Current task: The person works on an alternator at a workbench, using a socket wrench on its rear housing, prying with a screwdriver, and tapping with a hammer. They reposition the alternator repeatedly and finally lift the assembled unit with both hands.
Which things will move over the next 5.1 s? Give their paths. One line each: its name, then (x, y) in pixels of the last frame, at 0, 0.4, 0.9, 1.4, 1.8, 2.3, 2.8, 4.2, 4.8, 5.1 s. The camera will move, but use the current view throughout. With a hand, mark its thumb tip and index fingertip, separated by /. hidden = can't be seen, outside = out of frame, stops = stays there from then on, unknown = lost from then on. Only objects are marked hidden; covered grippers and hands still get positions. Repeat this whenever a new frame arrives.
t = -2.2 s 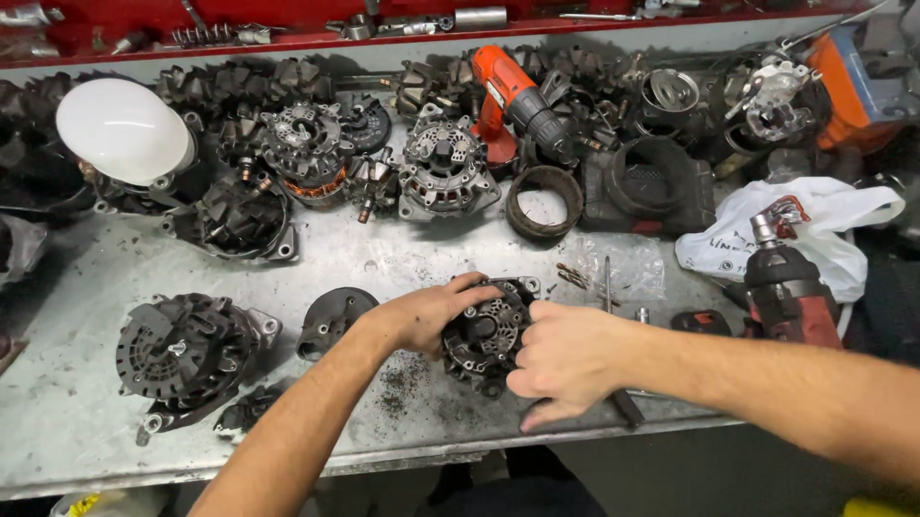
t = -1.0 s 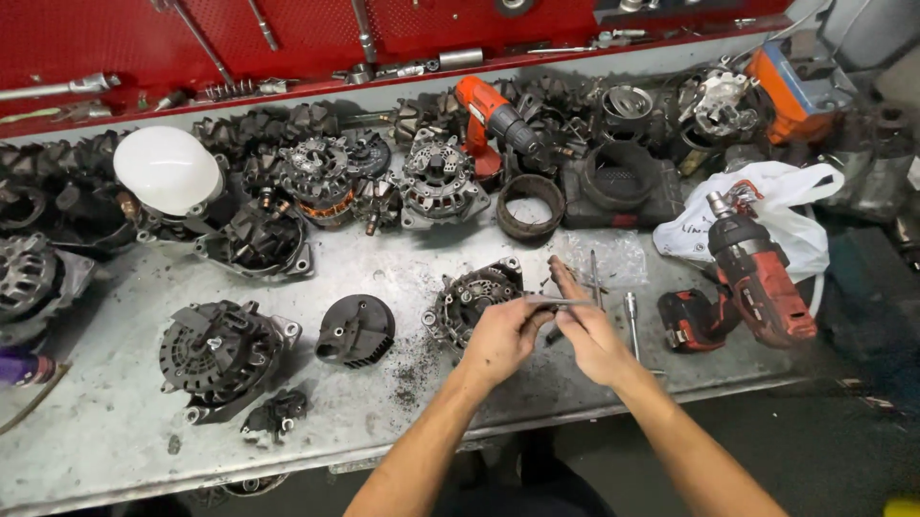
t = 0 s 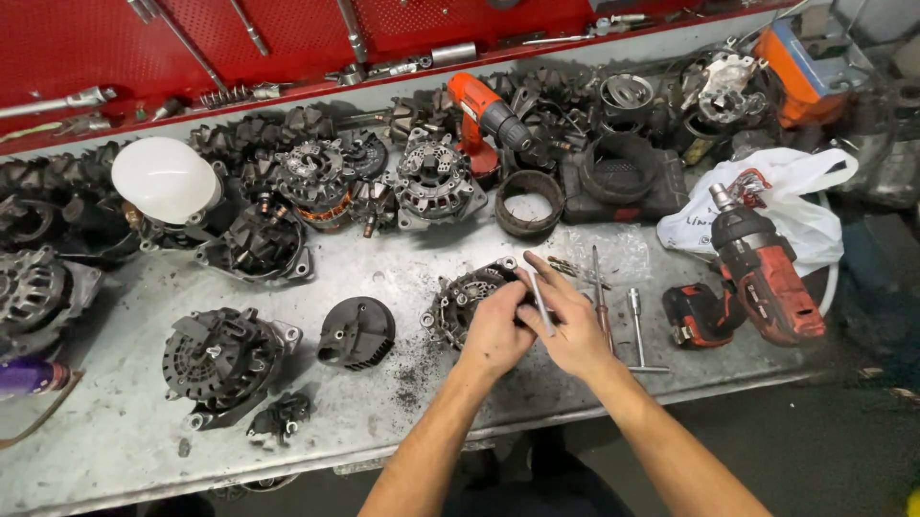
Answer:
open alternator with exposed rear housing: (473, 306) (472, 306) (475, 304) (475, 308) (475, 307) (479, 305) (476, 308) (484, 315) (488, 307) (496, 320)
T-handle socket wrench with thick silver crossbar: (540, 303) (541, 296) (534, 296) (523, 297) (530, 294) (546, 309) (519, 280) (494, 314) (595, 342) (668, 404)
left hand: (533, 319)/(530, 305) (540, 316)/(539, 312) (527, 321)/(523, 305) (533, 331)/(537, 319) (526, 328)/(532, 311) (521, 335)/(518, 308) (537, 331)/(513, 318) (535, 360)/(524, 361) (541, 337)/(528, 335) (526, 337)/(536, 324)
right hand: (516, 308)/(514, 271) (520, 304)/(516, 270) (524, 305)/(515, 274) (515, 315)/(515, 281) (514, 316)/(515, 284) (511, 302)/(505, 275) (508, 294)/(499, 280) (520, 324)/(508, 309) (598, 324)/(576, 315) (671, 384)/(651, 379)

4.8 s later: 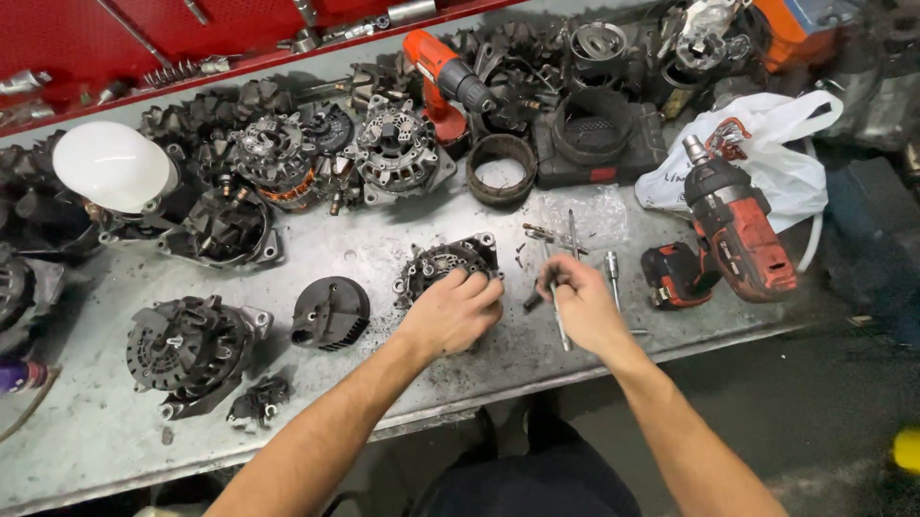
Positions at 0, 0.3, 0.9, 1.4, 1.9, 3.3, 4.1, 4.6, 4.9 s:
T-handle socket wrench with thick silver crossbar: (558, 309) (633, 365) (619, 383) (602, 329) (552, 225) (466, 173) (482, 208) (486, 259) (489, 294)
left hand: (501, 306)/(489, 305) (492, 307)/(502, 294) (526, 279)/(527, 241) (469, 265)/(437, 221) (479, 333)/(444, 240) (484, 319)/(421, 245) (446, 343)/(439, 242) (426, 345)/(458, 250) (434, 346)/(453, 245)
right hand: (562, 290)/(538, 282) (637, 346)/(617, 342) (635, 399)/(597, 390) (597, 359)/(607, 356) (559, 214)/(545, 229) (472, 192)/(470, 190) (461, 258)/(492, 227) (451, 316)/(480, 286) (453, 291)/(484, 291)

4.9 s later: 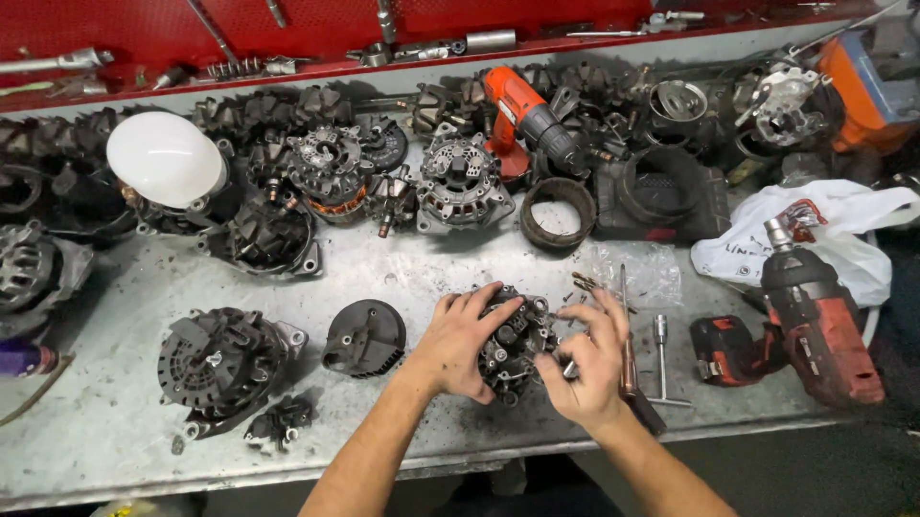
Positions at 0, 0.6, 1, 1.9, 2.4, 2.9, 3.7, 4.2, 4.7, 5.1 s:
T-handle socket wrench with thick silver crossbar: (571, 368) (573, 296) (551, 303) (563, 378) (566, 377) (554, 374) (558, 370) (567, 376) (555, 366) (524, 373)
left hand: (486, 401)/(520, 297) (483, 402)/(514, 298) (489, 402)/(514, 295) (540, 389)/(541, 380) (547, 394)/(553, 381) (539, 395)/(535, 377) (549, 391)/(553, 377) (555, 393)/(561, 380) (552, 384)/(542, 374) (543, 404)/(551, 375)
right hand: (535, 358)/(561, 361) (577, 311)/(581, 255) (554, 341)/(565, 344) (533, 395)/(539, 361) (549, 394)/(542, 357) (551, 391)/(546, 355) (549, 384)/(545, 351) (555, 384)/(551, 355) (546, 384)/(547, 354) (541, 391)/(548, 359)

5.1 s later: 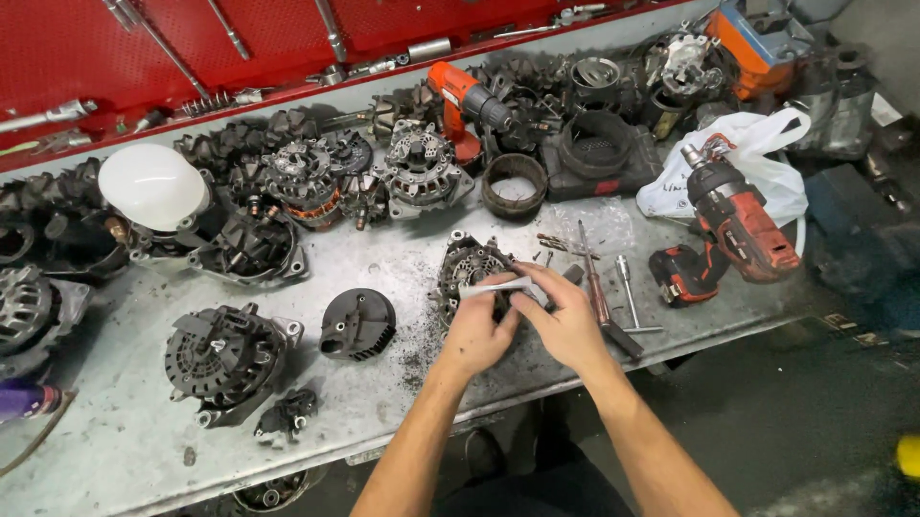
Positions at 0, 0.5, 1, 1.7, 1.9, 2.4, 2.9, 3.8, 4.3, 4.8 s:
open alternator with exposed rear housing: (476, 279) (475, 274) (478, 277) (490, 272) (493, 269) (480, 274) (482, 284) (477, 286) (479, 285) (485, 282)
T-handle socket wrench with thick silver crossbar: (496, 287) (505, 284) (542, 292) (636, 309) (598, 323) (556, 259) (628, 249) (527, 289) (522, 239) (522, 245)
left hand: (518, 312)/(520, 287) (524, 302)/(517, 280) (520, 340)/(496, 321) (529, 311)/(527, 303) (552, 309)/(543, 297) (465, 311)/(431, 290) (511, 334)/(459, 268) (520, 330)/(457, 269) (528, 322)/(455, 259) (525, 323)/(463, 256)
right hand: (512, 296)/(513, 268) (501, 298)/(506, 264) (502, 281)/(499, 280) (596, 300)/(589, 297) (555, 335)/(557, 321) (545, 274)/(553, 256) (632, 235)/(609, 235) (522, 325)/(515, 294) (527, 251)/(515, 241) (495, 268)/(523, 258)

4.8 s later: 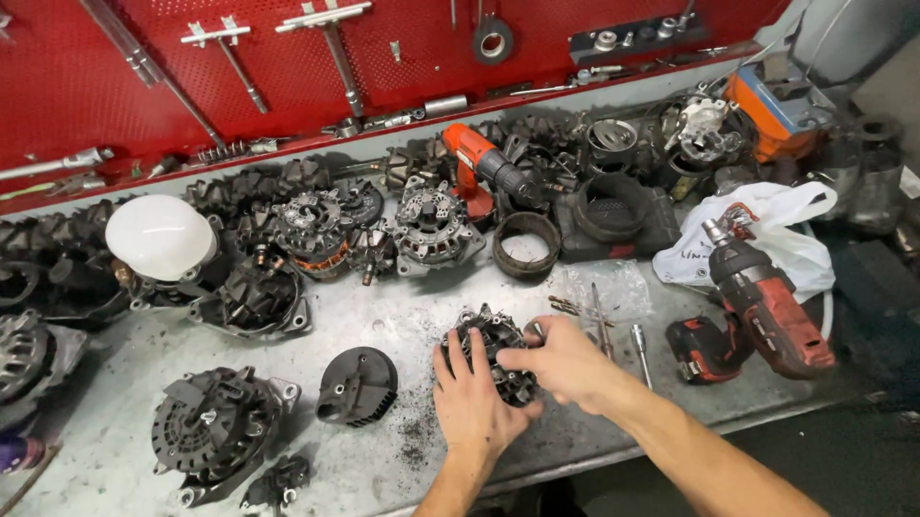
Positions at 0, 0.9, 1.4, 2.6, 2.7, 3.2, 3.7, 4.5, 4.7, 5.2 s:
T-handle socket wrench with thick silver crossbar: (533, 333) (507, 371) (492, 393) (531, 388) (524, 385) (514, 388) (533, 381) (514, 384) (514, 390) (519, 379)
left hand: (533, 405)/(470, 332) (493, 408)/(493, 327) (493, 431)/(495, 331) (537, 405)/(523, 402) (526, 404)/(520, 410) (530, 415)/(511, 396) (525, 402)/(519, 390) (520, 402)/(509, 392) (517, 409)/(517, 409) (514, 415)/(516, 385)
right hand: (504, 357)/(535, 348) (486, 394)/(479, 361) (520, 397)/(492, 378) (535, 376)/(507, 381) (519, 362)/(525, 402) (572, 340)/(549, 329) (534, 399)/(511, 373) (513, 398)/(500, 377) (516, 401)/(506, 374) (511, 397)/(509, 366)

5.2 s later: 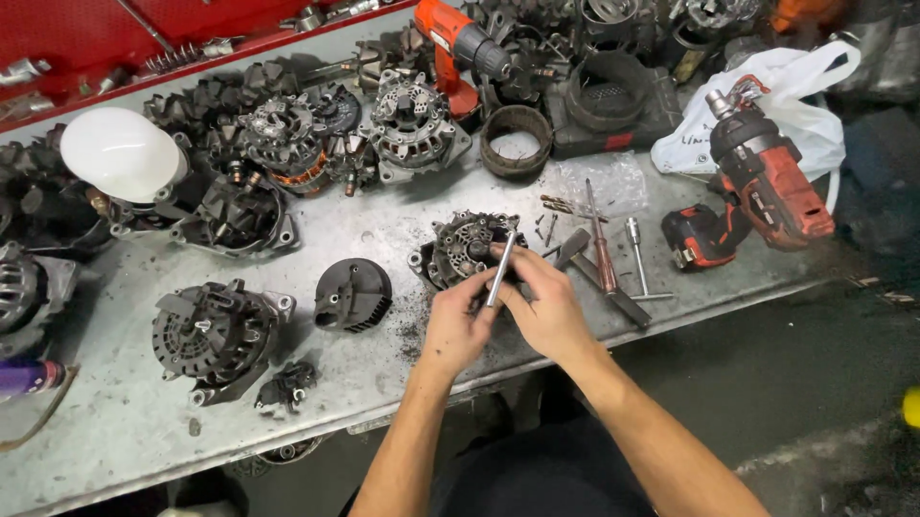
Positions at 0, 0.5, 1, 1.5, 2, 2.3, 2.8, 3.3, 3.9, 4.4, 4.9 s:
T-handle socket wrench with thick silver crossbar: (502, 267) (489, 279) (502, 267) (509, 271) (506, 267) (499, 263) (519, 271) (669, 256) (579, 249) (569, 231) (574, 209)
left hand: (499, 303)/(500, 275) (497, 290)/(483, 282) (506, 289)/(494, 260) (506, 309)/(511, 279) (506, 292)/(497, 279) (505, 306)/(503, 274) (495, 324)/(477, 307) (504, 296)/(505, 291) (453, 266)/(433, 232) (447, 319)/(418, 283) (511, 319)/(472, 234)
right hand: (493, 283)/(490, 253) (485, 291)/(484, 262) (486, 282)/(487, 252) (493, 279)/(488, 246) (490, 278)/(483, 250) (487, 277)/(484, 240) (486, 277)/(481, 282) (644, 246)/(619, 262) (564, 265)/(564, 260) (554, 246)/(571, 241) (621, 193)/(569, 202)

